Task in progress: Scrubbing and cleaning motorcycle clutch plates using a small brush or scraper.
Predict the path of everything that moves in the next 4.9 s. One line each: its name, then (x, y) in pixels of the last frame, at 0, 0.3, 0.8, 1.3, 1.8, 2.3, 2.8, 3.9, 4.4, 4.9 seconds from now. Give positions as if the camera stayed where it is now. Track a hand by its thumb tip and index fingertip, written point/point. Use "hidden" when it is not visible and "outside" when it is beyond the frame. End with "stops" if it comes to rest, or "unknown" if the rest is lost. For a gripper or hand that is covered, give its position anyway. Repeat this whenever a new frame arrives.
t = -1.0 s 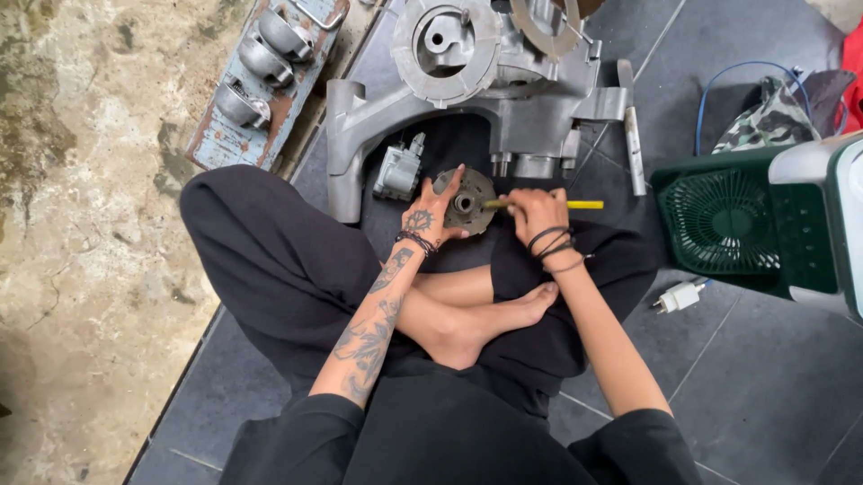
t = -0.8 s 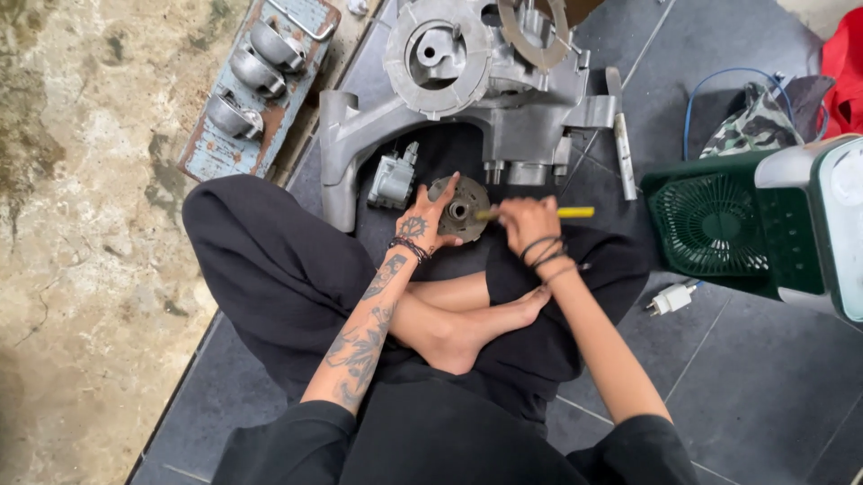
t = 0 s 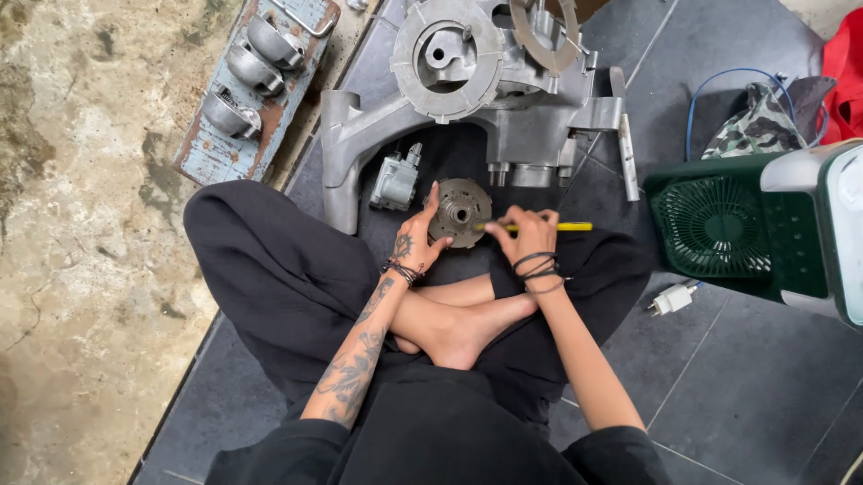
small yellow-handled brush: (533, 226) (534, 221) (518, 236) (553, 230) (528, 237) (515, 253) (498, 255) (534, 236) (512, 242) (516, 233)
left hand: (449, 237)/(435, 182) (450, 240)/(440, 184) (451, 238)/(441, 185) (441, 255)/(427, 233) (436, 226)/(427, 223) (436, 229)/(430, 226) (434, 228)/(431, 230) (437, 236)/(432, 234) (448, 234)/(438, 186) (447, 237)/(437, 191)
right hand: (486, 228)/(503, 224) (482, 225)/(502, 222) (472, 245)/(487, 241) (523, 226)/(527, 219) (494, 237)/(498, 235) (481, 253)/(486, 249) (465, 245)/(473, 245) (510, 217)/(516, 215) (488, 232)/(488, 227) (495, 217)/(494, 214)

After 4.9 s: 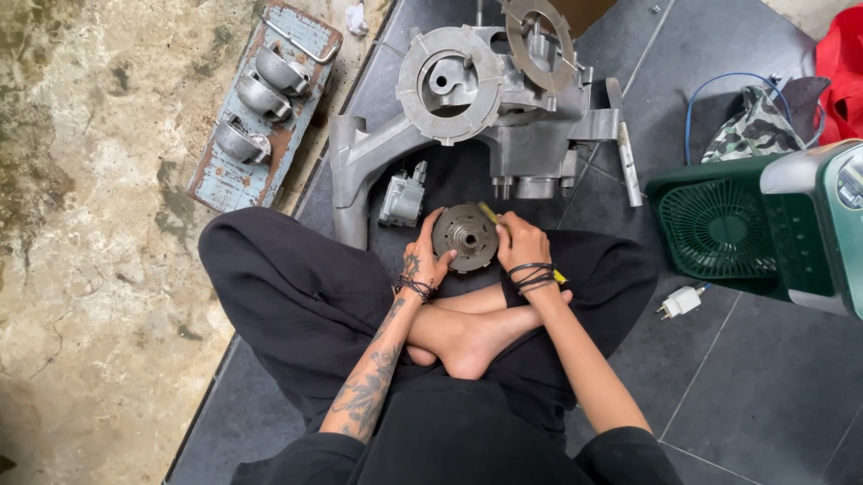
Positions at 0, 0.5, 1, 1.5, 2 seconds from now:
small yellow-handled brush: (522, 242) (514, 245) (512, 244) (495, 255) (429, 233)
left hand: (453, 250)/(441, 204) (453, 249)/(440, 205) (454, 248)/(441, 204) (450, 260)/(440, 236) (456, 218)/(463, 191)
right hand: (500, 227)/(499, 225) (491, 229)/(491, 224) (492, 224)/(492, 221) (493, 265)/(500, 236) (470, 235)/(506, 207)

